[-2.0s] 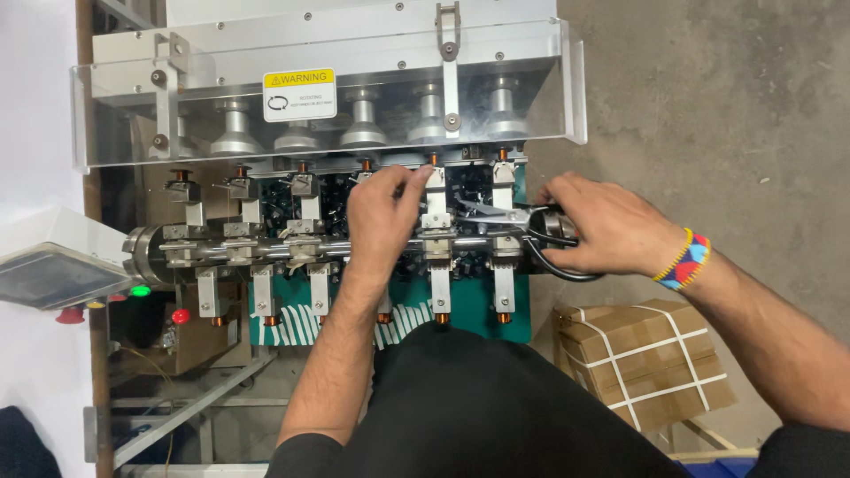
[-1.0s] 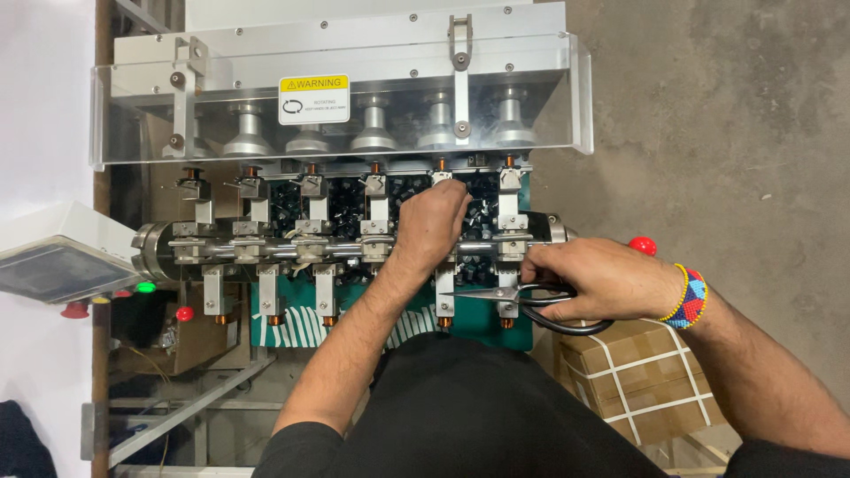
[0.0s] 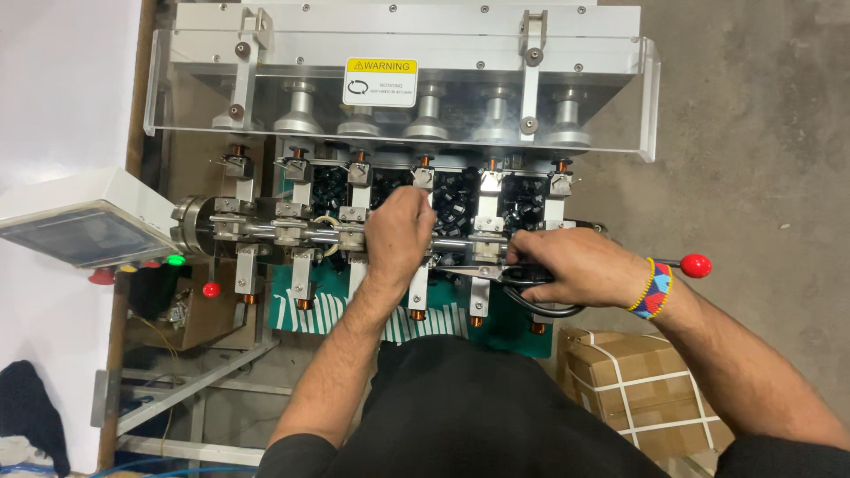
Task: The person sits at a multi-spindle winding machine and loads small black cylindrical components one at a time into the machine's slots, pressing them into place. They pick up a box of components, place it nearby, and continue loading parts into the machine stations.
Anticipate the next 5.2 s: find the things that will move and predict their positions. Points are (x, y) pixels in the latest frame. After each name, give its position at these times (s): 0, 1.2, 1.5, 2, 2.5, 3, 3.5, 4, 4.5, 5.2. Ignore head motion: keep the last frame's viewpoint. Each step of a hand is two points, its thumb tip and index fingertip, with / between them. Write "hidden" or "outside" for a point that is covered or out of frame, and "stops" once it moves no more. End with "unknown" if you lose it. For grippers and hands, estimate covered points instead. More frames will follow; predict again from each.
black-handled scissors: (502, 275) (427, 260) (444, 286) (348, 216) (359, 259) (323, 231) (285, 235) (430, 379) (458, 317) (487, 252)
left hand: (427, 201)/(424, 197) (355, 181)/(351, 182) (392, 187)/(385, 187) (296, 183)/(288, 188) (295, 187)/(294, 186) (232, 168)/(234, 172) (215, 161)/(208, 162) (262, 181)/(261, 176) (312, 179)/(309, 169) (301, 161)/(304, 160)
right hand: (527, 297)/(513, 257) (439, 281)/(434, 243) (457, 311)/(450, 269) (345, 248)/(352, 197) (358, 277)/(354, 238) (310, 261)/(323, 208) (278, 250)/(280, 215) (429, 391)/(426, 374) (486, 258)/(493, 246) (525, 389)/(528, 376)

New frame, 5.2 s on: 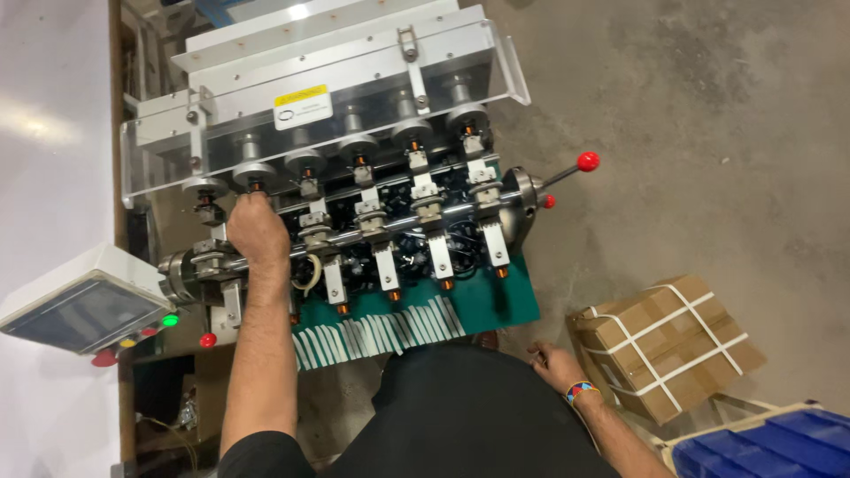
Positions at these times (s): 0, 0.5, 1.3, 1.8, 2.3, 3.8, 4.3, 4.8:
black bobbin with copper winding: (501, 272) (501, 272) (501, 272) (477, 311) (341, 347) (395, 351) (373, 341) (332, 349)
white tape strip: (452, 315) (452, 315) (452, 315) (452, 315) (452, 315) (454, 319) (407, 361) (374, 348)
left hand: (262, 200)/(264, 199) (340, 192)/(326, 183) (481, 285)/(486, 298) (462, 345)/(460, 315) (366, 352)/(364, 327) (404, 363)/(399, 341) (399, 349)/(388, 316) (362, 352)/(358, 330)
right hand: (528, 361)/(528, 348) (551, 335)/(552, 323) (518, 290)/(508, 278) (490, 300)/(485, 323) (391, 335)/(384, 363) (444, 300)/(439, 293) (402, 342)/(395, 326) (386, 369)/(388, 375)

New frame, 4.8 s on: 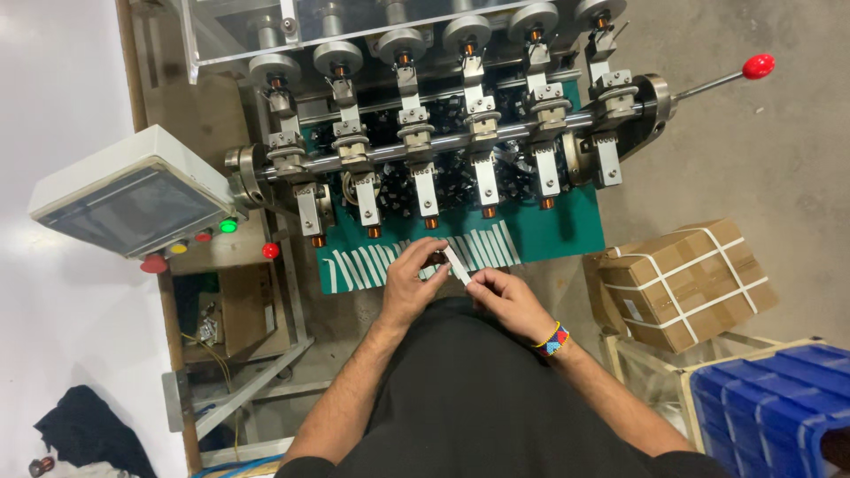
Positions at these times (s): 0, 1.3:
black bobbin with copper winding: (440, 258) (478, 263)
white tape strip: (457, 264) (485, 269)
left hand: (446, 267)/(443, 244) (482, 268)/(479, 245)
right hand: (470, 286)/(469, 293) (495, 277)/(490, 261)

